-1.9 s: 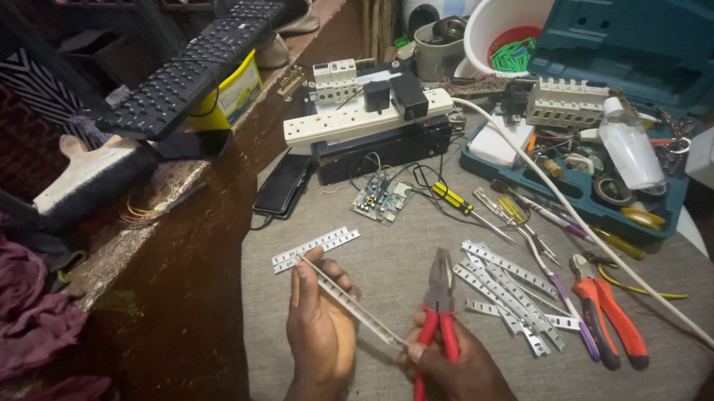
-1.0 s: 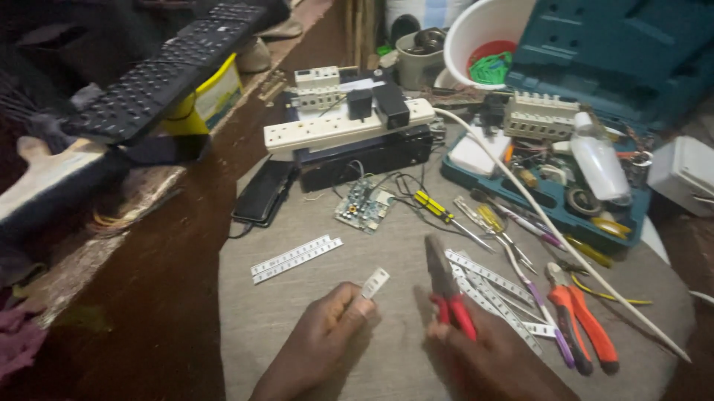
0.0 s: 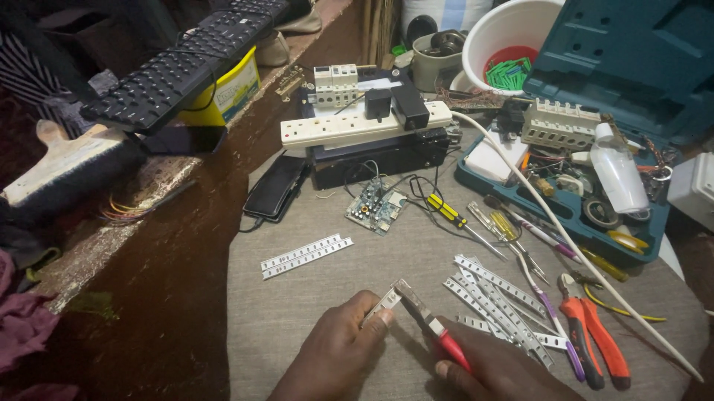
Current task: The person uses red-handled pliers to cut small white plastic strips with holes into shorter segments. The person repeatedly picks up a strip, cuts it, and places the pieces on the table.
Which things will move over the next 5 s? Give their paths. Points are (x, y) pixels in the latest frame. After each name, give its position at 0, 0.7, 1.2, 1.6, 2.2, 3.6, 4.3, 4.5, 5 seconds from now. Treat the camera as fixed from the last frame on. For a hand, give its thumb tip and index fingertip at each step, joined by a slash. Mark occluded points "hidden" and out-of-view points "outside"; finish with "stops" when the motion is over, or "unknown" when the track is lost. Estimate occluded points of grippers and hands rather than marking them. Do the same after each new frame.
red-handled pliers: (441, 333) (440, 333) (436, 326) (434, 321) (438, 330) (445, 360) stops
white perforated plastic strip: (377, 310) (383, 300) (382, 293) (379, 290) (377, 307) (365, 294) (351, 271) (342, 275) (340, 270)
left hand: (390, 310)/(380, 332) (386, 300)/(384, 330) (390, 297)/(375, 321) (391, 297)/(369, 308) (395, 317)/(375, 309) (364, 262)/(376, 266) (348, 283)/(337, 288) (331, 288)/(328, 287) (310, 296)/(311, 262)
right hand: (438, 365)/(436, 355) (434, 363)/(452, 363) (425, 340)/(441, 354) (434, 342)/(441, 338) (424, 354)/(434, 353) (443, 380)/(443, 333) (443, 374)/(445, 331) stops

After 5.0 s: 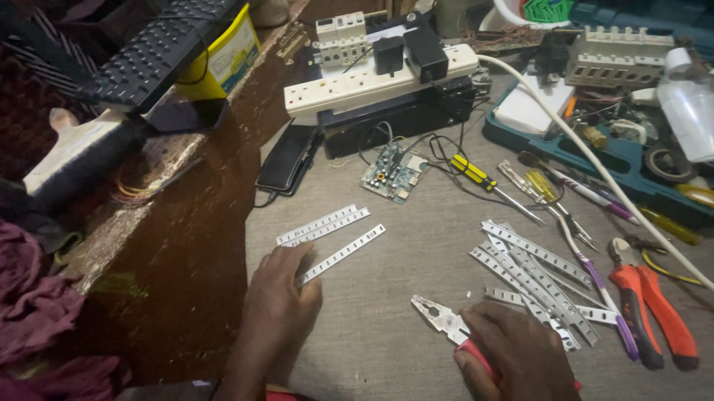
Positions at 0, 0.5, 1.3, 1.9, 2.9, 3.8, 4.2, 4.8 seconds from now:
red-handled pliers: (463, 342) (464, 342) (450, 334) (575, 374) (578, 334) (458, 290) (439, 312) (433, 311)
white perforated plastic strip: (338, 256) (322, 248) (315, 245) stops
white perforated plastic strip: (512, 299) (512, 299) (512, 299) (512, 299) (373, 309) (354, 275) (363, 275) (362, 277)
left hand: (314, 282)/(314, 246) (290, 271)/(283, 256) (370, 278)/(374, 268) (477, 300)/(473, 308) (369, 244)/(385, 249) (359, 279)/(379, 274) (362, 278)/(378, 299) (362, 282)/(369, 311)
right hand: (460, 359)/(465, 313) (461, 362)/(463, 314) (461, 386)/(480, 326) outside (614, 369)/(547, 364) (456, 320)/(458, 321) (457, 360)/(442, 350) (453, 375)/(422, 328)

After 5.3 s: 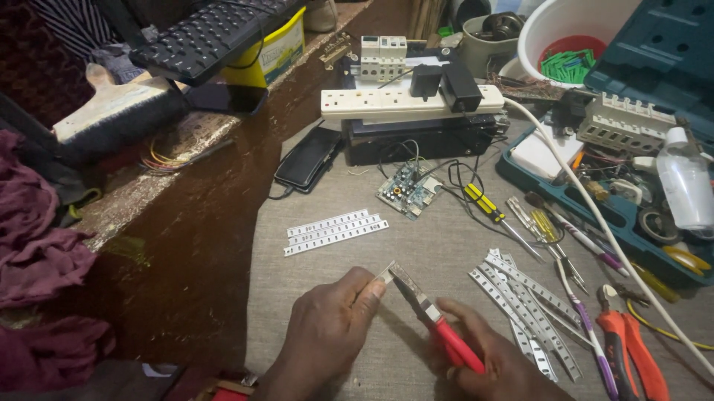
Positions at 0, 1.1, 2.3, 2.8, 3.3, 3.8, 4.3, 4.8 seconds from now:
red-handled pliers: (436, 320) (439, 319) (444, 325) (447, 327) (477, 331) (458, 331) (447, 328) (445, 330)
white perforated plastic strip: (382, 278) (386, 279) (396, 285) (398, 283) (364, 303) (393, 285) (404, 291) (398, 292)
left hand: (378, 286)/(377, 298) (382, 284)/(378, 308) (397, 286)/(379, 315) (390, 288)/(397, 323) (357, 274)/(379, 265) (394, 285)/(408, 306) (404, 292)/(408, 319) (399, 292)/(410, 313)
right hand: (453, 379)/(437, 305) (443, 362)/(424, 341) (450, 362)/(440, 336) (454, 367)/(441, 309) (479, 373)/(461, 338) (461, 372)/(434, 339) (449, 368)/(434, 356) (454, 371)/(435, 331)

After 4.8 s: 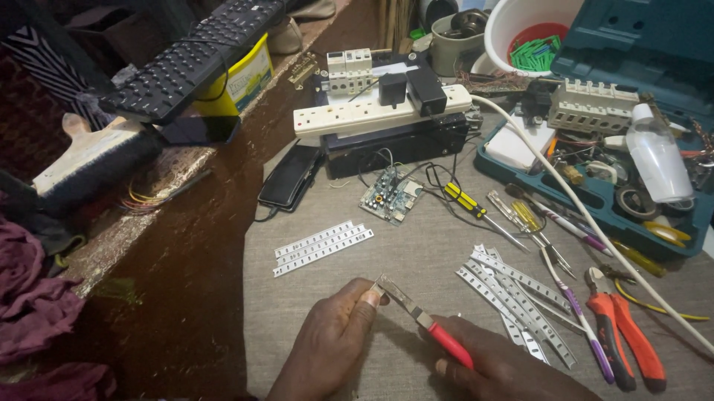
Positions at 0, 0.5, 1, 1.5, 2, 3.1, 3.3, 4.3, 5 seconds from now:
red-handled pliers: (430, 325) (428, 327) (430, 330) (432, 328) (475, 333) (470, 324) (458, 323) (444, 324) (444, 328)
white perforated plastic strip: (375, 293) (371, 296) (375, 291) (378, 289) (340, 304) (366, 308) (363, 290) (374, 306) (379, 316)
left hand: (375, 293)/(390, 312) (375, 293)/(385, 316) (381, 295)/(378, 319) (384, 294)/(390, 310) (318, 261)/(344, 258) (366, 310)/(359, 329) (358, 298)/(371, 307) (365, 313)/(379, 335) (378, 327)/(382, 358)
right hand: (439, 365)/(421, 327) (430, 363)/(422, 347) (432, 359)/(424, 346) (435, 350)/(437, 353) (468, 377)/(451, 329) (460, 359)/(441, 353) (453, 365)/(435, 359) (442, 368)/(441, 360) (448, 366)/(433, 342)

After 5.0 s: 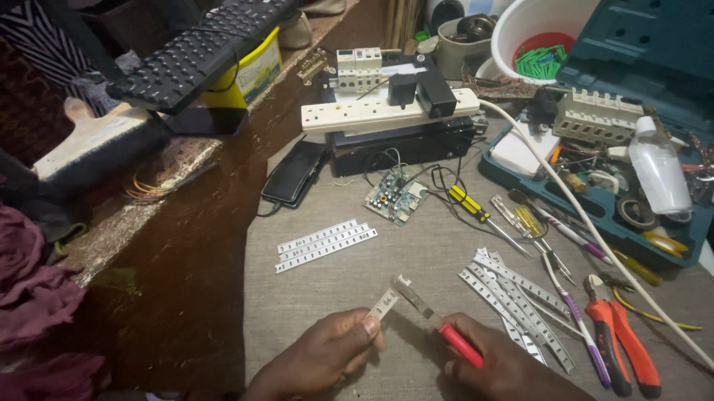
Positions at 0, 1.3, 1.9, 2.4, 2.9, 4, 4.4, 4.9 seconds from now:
red-handled pliers: (441, 325) (443, 326) (444, 320) (443, 319) (463, 306) (455, 318) (455, 318) (468, 324)
white perforated plastic strip: (378, 311) (378, 312) (376, 306) (376, 299) (391, 275) (396, 293) (395, 292) (331, 268)
left hand: (378, 321)/(380, 352) (371, 321)/(389, 342) (375, 316)/(364, 346) (378, 305)/(365, 337) (326, 270)/(375, 288) (392, 302)/(378, 334) (394, 302)/(375, 329) (321, 263)/(355, 263)
right hand: (444, 362)/(429, 338) (440, 363)/(428, 332) (442, 351)/(430, 327) (442, 350)/(442, 333) (456, 342)/(446, 328) (458, 351)/(447, 336) (456, 344)/(444, 335) (465, 368)/(441, 316)

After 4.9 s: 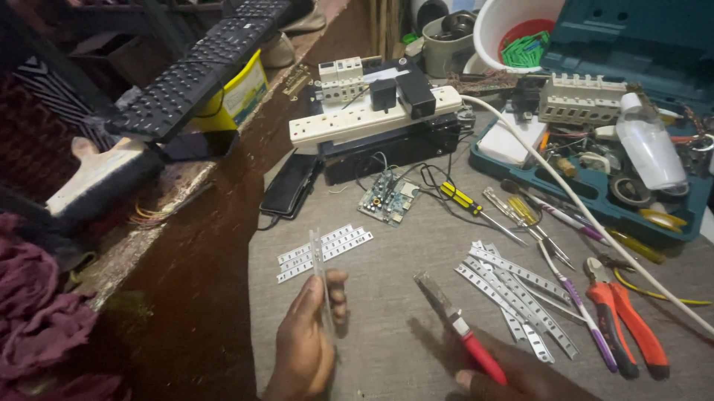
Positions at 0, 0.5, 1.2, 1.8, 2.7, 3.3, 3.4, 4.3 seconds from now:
red-handled pliers: (463, 331) (445, 332) (428, 328) (424, 324) (427, 323) (438, 322) (454, 319) (450, 333)
white perforated plastic strip: (322, 285) (333, 278) (340, 283) (351, 292) (350, 300) (370, 289) (383, 287) (388, 315)
left hand: (311, 281)/(346, 278) (331, 278)/(325, 267) (339, 279)/(329, 279) (354, 290)/(341, 289) (356, 296)/(346, 295) (389, 310)/(390, 314) (396, 338)/(395, 352) (390, 326)/(410, 329)
right hand: (461, 377)/(437, 325) (434, 372)/(420, 338) (421, 369)/(415, 352) (416, 366)/(406, 335) (415, 356)/(408, 322) (434, 355)/(430, 327) (447, 353)/(445, 324) (448, 366)/(439, 337)

